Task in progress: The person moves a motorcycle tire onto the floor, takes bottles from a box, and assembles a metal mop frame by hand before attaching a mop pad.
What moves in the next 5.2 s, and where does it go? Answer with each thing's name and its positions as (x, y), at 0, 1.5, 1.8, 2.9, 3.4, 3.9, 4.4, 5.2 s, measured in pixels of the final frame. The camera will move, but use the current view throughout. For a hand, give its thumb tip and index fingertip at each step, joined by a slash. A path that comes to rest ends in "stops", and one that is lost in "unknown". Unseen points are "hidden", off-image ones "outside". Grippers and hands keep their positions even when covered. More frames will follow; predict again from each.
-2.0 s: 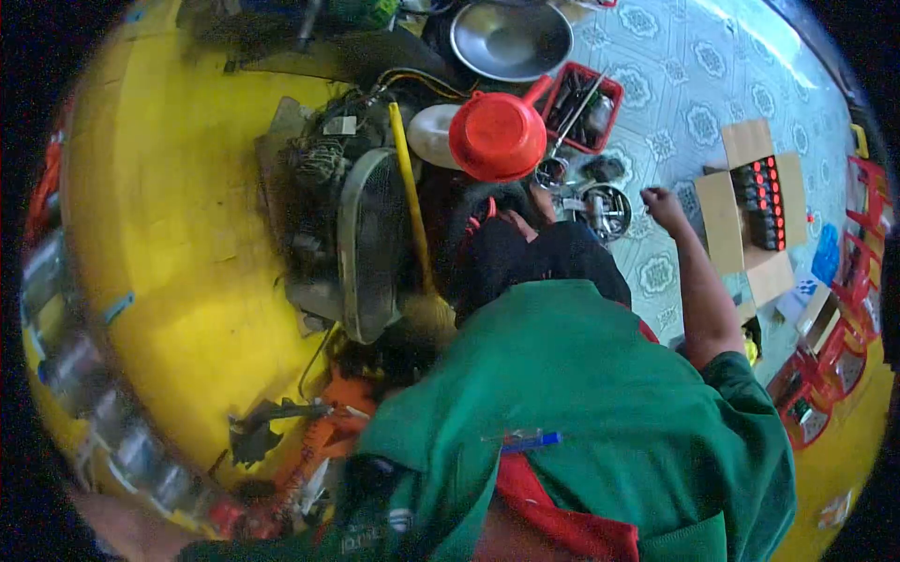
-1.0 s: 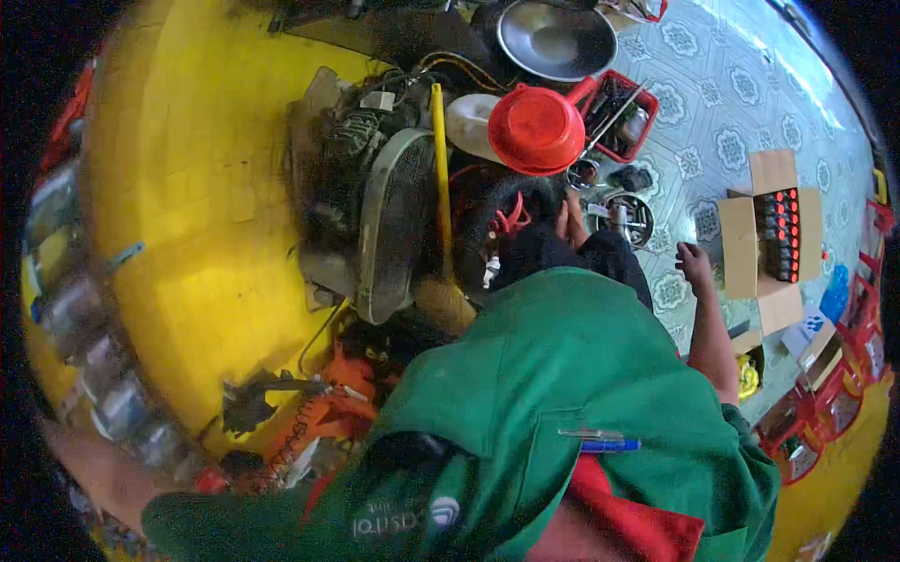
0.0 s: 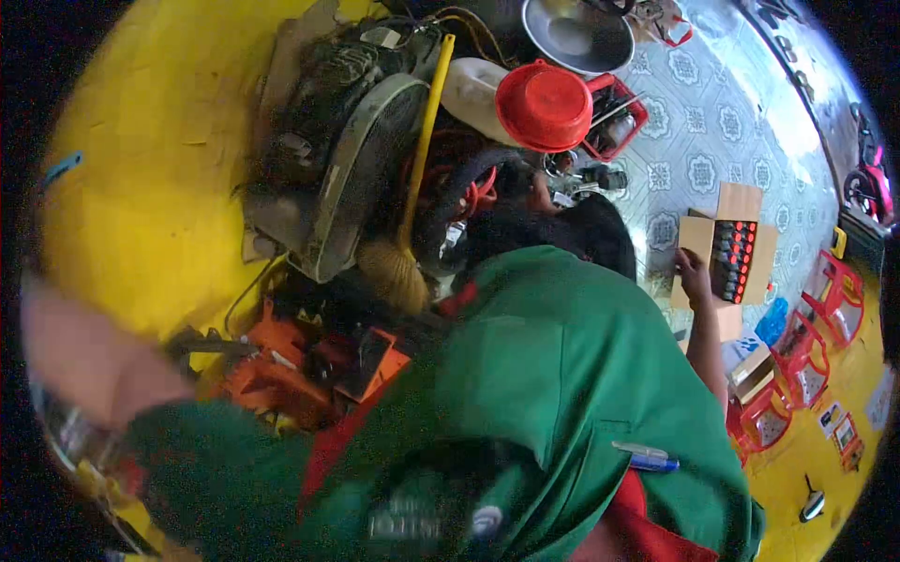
black motorcycle tire: (457, 190) (554, 222) (648, 243) (807, 277) (800, 303) (748, 303) (724, 296) (792, 231)
right hand: (676, 251)/(673, 250) (700, 336)/(696, 336) (684, 311)/(680, 309) (710, 325)/(708, 317) (716, 336)/(737, 324) (685, 348)/(696, 334) (687, 332)/(689, 323) (664, 324)/(666, 320)

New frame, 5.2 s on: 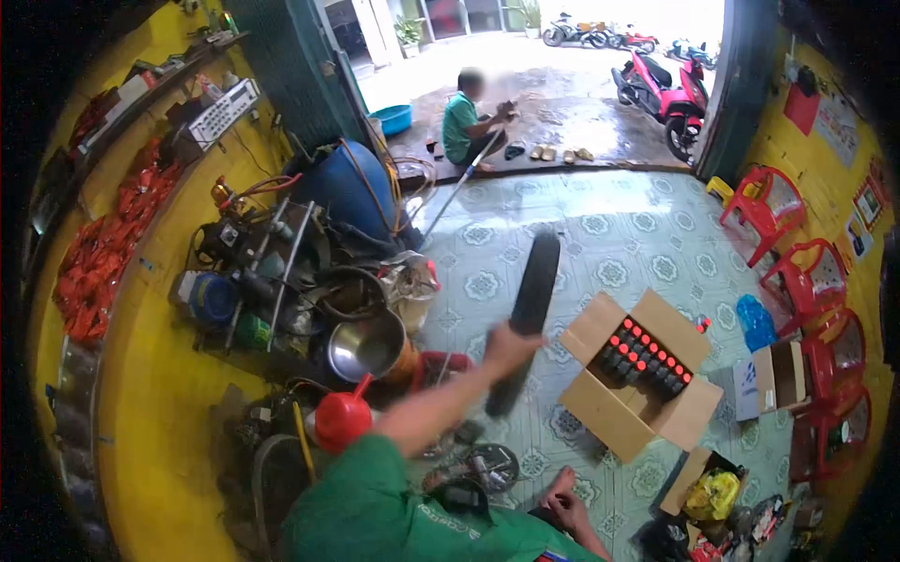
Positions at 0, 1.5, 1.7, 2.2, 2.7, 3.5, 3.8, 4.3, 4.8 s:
black motorcycle tire: (525, 320) (533, 225) stops
grey oil bottle with red cap: hidden (632, 371) (632, 371) (632, 371) (632, 371) (636, 374) (649, 376) (637, 397) (615, 384)
grey oil bottle with red cap: hidden (626, 363) (626, 363) (626, 363) (626, 363) (626, 363) (626, 363) (626, 361) (662, 369)
left hand: (545, 339)/(528, 328) (415, 533)/(408, 529) (445, 500)/(438, 491) (597, 457)/(590, 437) (548, 415)/(534, 417) (610, 399)/(604, 406) (644, 379)/(635, 361) (643, 391)/(635, 391) (613, 371)/(613, 377)
right hand: (548, 501)/(558, 493) (570, 535)/(568, 535) (609, 541)/(605, 542) (661, 524)/(665, 521) (689, 485)/(691, 488) (635, 370)/(644, 365) (652, 379)/(652, 367) (628, 357)/(631, 350) (670, 361)/(665, 355)

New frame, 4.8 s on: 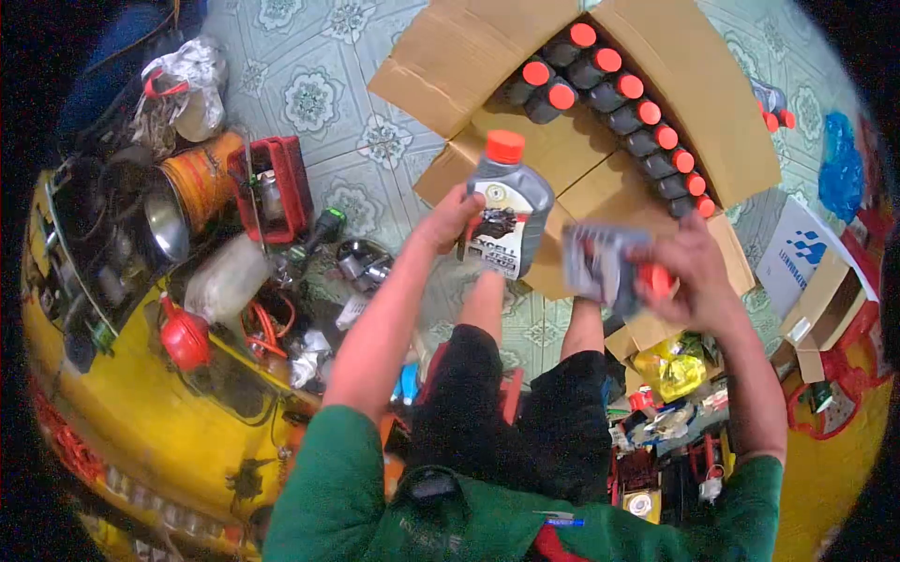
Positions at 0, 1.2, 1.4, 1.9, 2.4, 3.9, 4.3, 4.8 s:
grey oil bottle with red cap: (505, 211) (563, 490) (553, 413) (576, 473) (570, 195) hidden hidden hidden
grey oil bottle with red cap: (615, 267) (605, 481) (593, 435) (613, 398) (619, 189) hidden hidden hidden
left hand: (487, 198)/(502, 192) (605, 538)/(639, 474) (572, 446)/(594, 406) (631, 457)/(635, 403) (627, 219)/(548, 202) (97, 196)/(109, 195) unknown
right hand: (640, 284)/(635, 254) (614, 542)/(730, 472) (614, 527)/(718, 438) (646, 444)/(688, 379) (653, 429)/(655, 423) unknown

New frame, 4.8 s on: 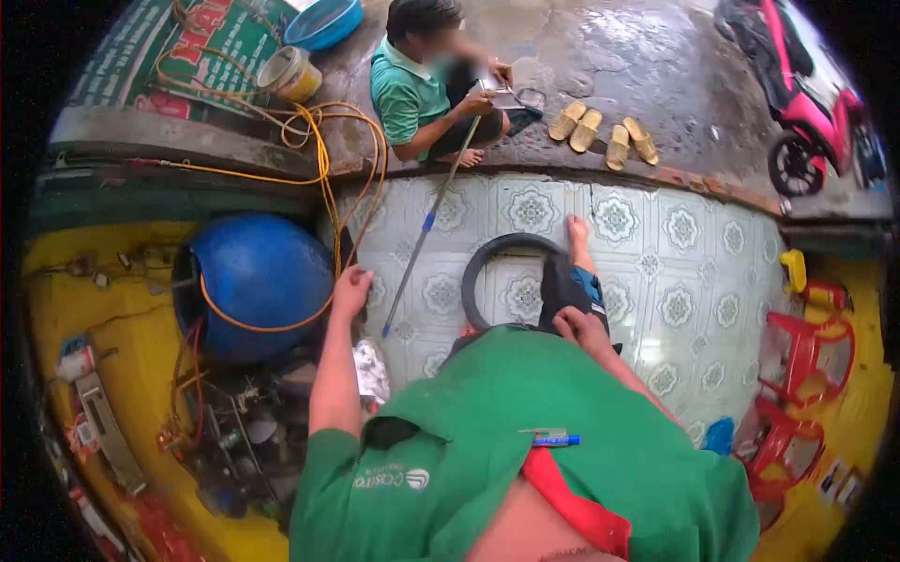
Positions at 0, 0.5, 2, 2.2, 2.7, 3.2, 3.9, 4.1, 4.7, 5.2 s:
metal mop frame with long handle: (439, 204) (439, 204) (545, 98) (538, 112) (568, 150) (567, 142) (551, 136) (544, 127) (533, 143) (525, 138)
small metal plate with wire hooks: hidden hidden (564, 115) (569, 127) (576, 152) (589, 169) (599, 155) (593, 155) (583, 170) (584, 167)
left hand: (377, 286)/(366, 279) (509, 139)/(508, 163) (531, 121)/(529, 128) (531, 128)/(531, 139) (545, 100)/(572, 117) (561, 119)/(581, 123) (556, 109)/(573, 116) (557, 111)/(577, 117) (542, 111)/(568, 116) (553, 123)/(568, 117)
right hand: (556, 328)/(561, 324) (595, 125)/(599, 126) (567, 131)/(570, 108) (576, 140)/(573, 110) (584, 168)/(579, 136) (596, 186)/(591, 155) (591, 167)/(608, 143) (587, 169)/(603, 142) (578, 183)/(592, 154) (583, 182)/(589, 154)

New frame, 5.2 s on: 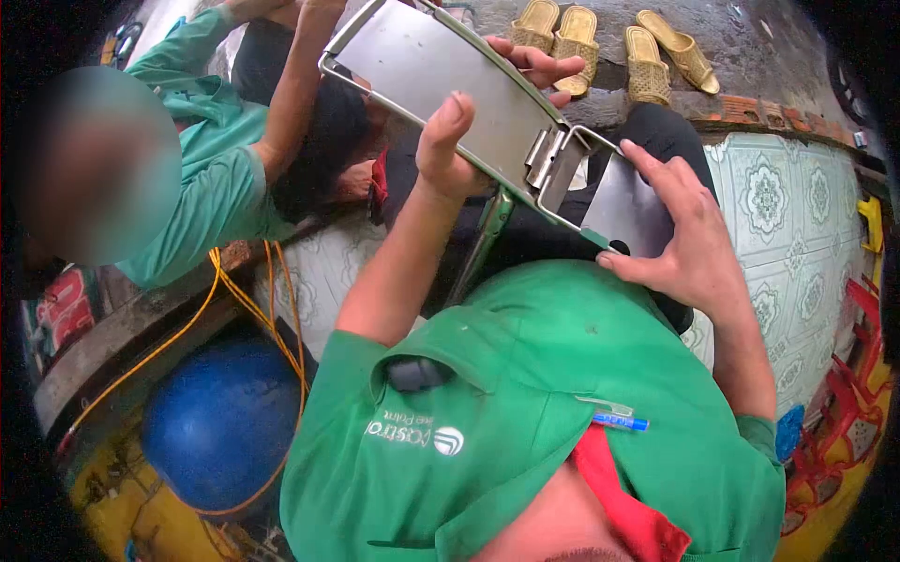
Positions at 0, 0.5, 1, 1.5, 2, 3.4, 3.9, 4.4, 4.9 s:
metal mop frame with long handle: (453, 101) (469, 109) (478, 144) (483, 155) (460, 144) (452, 152) (453, 160) (479, 117) (501, 110)
small metal plate with wire hooks: (623, 208) (621, 213) (627, 217) (623, 217) (642, 200) (602, 229) (596, 245) (615, 233) (610, 234)
left hand: (452, 94)/(520, 35) (414, 86)/(508, 43) (511, 182)/(506, 88) (511, 185)/(526, 160) (515, 238)/(528, 183) (511, 247)/(520, 183) (516, 272)/(527, 195) (508, 194)/(533, 127) (512, 139)/(520, 121)
right hand: (625, 268)/(631, 152) (616, 269)/(626, 163) (654, 238)/(571, 169) (666, 229)/(572, 174) (647, 212)/(600, 151) (592, 186)/(582, 196) (584, 196)/(598, 206) (605, 177)/(613, 187) (626, 174)/(600, 126)

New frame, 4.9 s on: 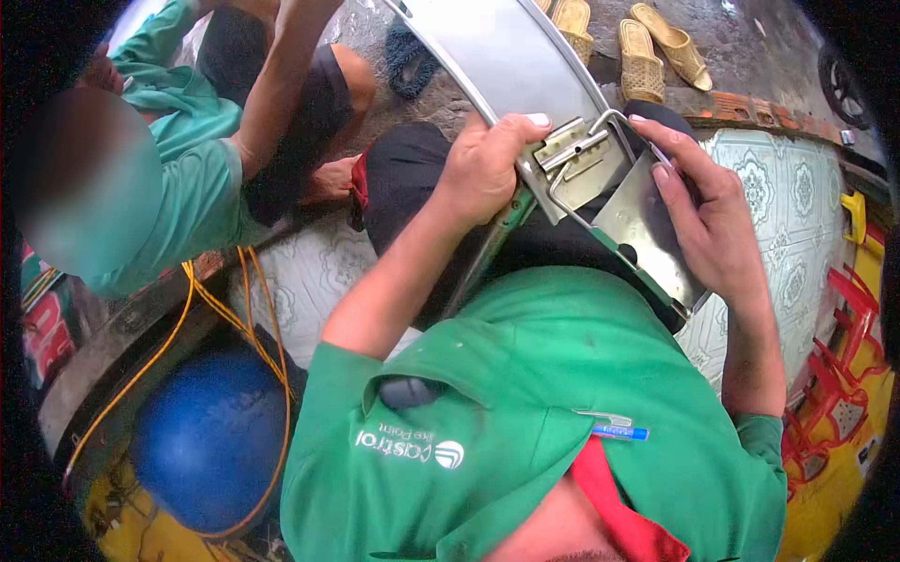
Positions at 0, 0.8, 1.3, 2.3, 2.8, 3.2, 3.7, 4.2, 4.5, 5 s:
metal mop frame with long handle: (523, 91) (494, 106) (488, 87) (489, 91) (477, 93) (495, 102) (524, 64) (560, 104) (571, 123) (554, 126)
small metal plate with wire hooks: (647, 232) (653, 258) (645, 241) (635, 205) (626, 212) (639, 218) (656, 193) (704, 165) (707, 153) (688, 168)
left hand: (536, 124)/(543, 105) (533, 164)/(555, 148) (547, 150)/(571, 141) (550, 147)/(564, 144) (538, 145)/(553, 131) (517, 178)/(539, 125) (549, 104)/(564, 96) (539, 96)/(598, 94) (519, 98)/(556, 81) (510, 184)/(505, 95)
right hand: (664, 168)/(639, 115) (670, 198)/(648, 153) (666, 178)/(643, 139) (628, 245)/(667, 166) (619, 252)/(650, 180) (633, 255)/(666, 187) (632, 243)/(675, 150) (669, 207)/(681, 100) (666, 206)/(675, 77) (692, 177)/(646, 94)

